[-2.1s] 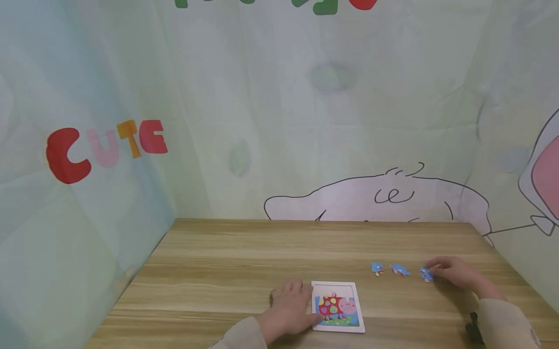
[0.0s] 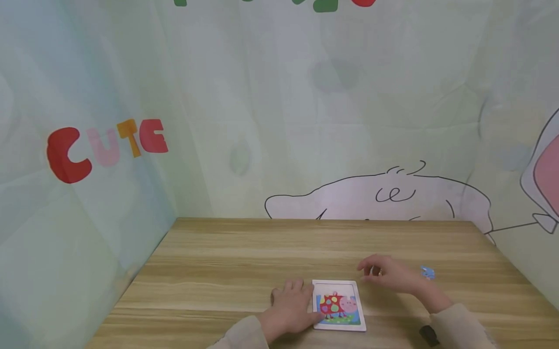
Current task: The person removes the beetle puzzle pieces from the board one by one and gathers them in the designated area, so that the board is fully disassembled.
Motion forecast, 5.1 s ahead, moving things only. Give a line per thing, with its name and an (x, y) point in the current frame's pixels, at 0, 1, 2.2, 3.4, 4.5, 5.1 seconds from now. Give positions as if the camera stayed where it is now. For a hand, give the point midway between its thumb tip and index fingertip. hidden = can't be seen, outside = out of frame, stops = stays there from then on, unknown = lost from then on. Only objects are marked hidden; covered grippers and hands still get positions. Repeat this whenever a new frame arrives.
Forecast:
right hand: (347, 273) (324, 287) (312, 298) stops

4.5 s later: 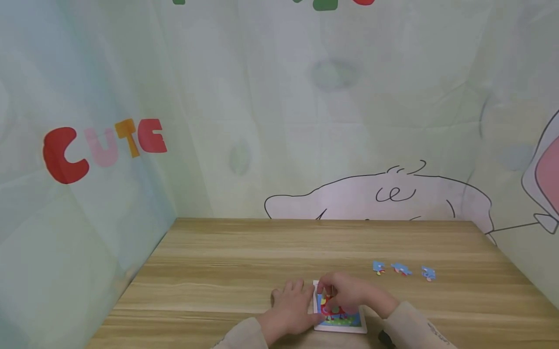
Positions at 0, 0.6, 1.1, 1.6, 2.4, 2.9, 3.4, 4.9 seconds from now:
blue and red puzzle piece: (323, 302) (324, 302) (325, 302) (331, 297) (361, 286) (374, 285) (381, 289) (384, 291)
right hand: (312, 300) (312, 299) (313, 298) (319, 291) (350, 280) (362, 280) (369, 284) (370, 284)

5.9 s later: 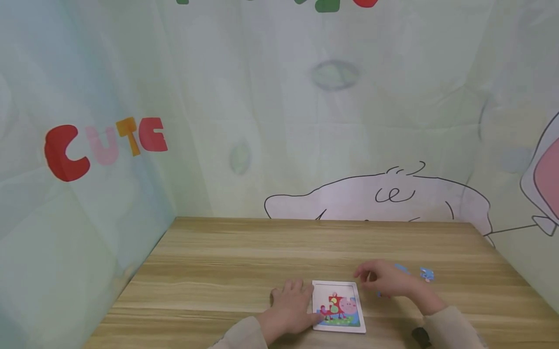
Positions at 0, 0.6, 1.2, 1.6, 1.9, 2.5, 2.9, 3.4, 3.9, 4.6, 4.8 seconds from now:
right hand: (344, 281) (329, 293) (325, 302) (324, 302) (325, 304) (325, 303) (325, 303) (325, 302) (326, 300) stops

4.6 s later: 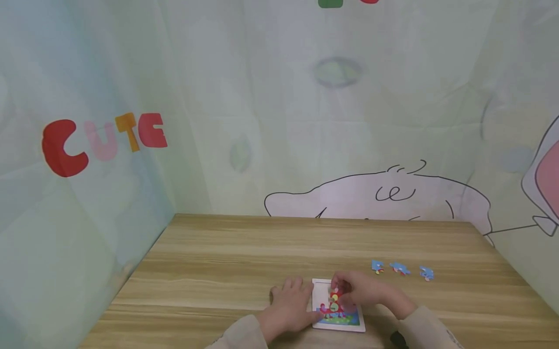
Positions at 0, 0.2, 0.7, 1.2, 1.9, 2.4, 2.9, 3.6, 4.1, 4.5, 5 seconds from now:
red spotted puzzle piece: (335, 300) (336, 300) (335, 298) (336, 296) (360, 287) (385, 285) (400, 290) (406, 292) stops
right hand: (324, 294) (325, 295) (323, 294) (324, 288) (346, 277) (370, 276) (385, 279) (391, 283) stops

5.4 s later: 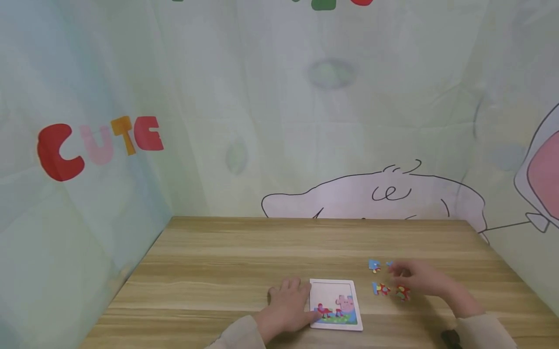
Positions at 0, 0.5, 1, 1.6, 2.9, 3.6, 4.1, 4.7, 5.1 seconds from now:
right hand: (377, 276) (358, 279) (346, 288) (336, 295) (333, 304) (332, 302) stops

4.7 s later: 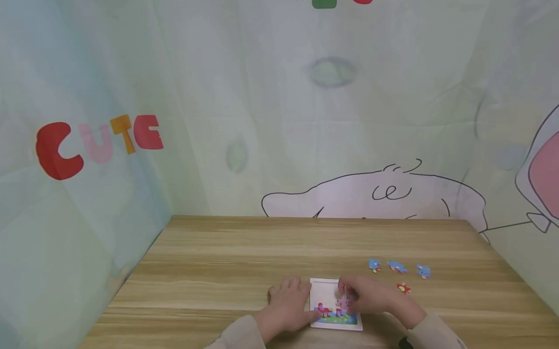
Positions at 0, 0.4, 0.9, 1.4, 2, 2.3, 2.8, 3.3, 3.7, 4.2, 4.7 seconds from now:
pink puzzle piece: (344, 302) (345, 301) (346, 301) (346, 301) (347, 301) (349, 298) (361, 290) (397, 285) (418, 289) (431, 293) (429, 295)
right hand: (333, 301) (331, 298) (335, 297) (336, 298) (338, 297) (339, 294) (351, 287) (384, 280) (405, 284) (417, 289) (414, 289)

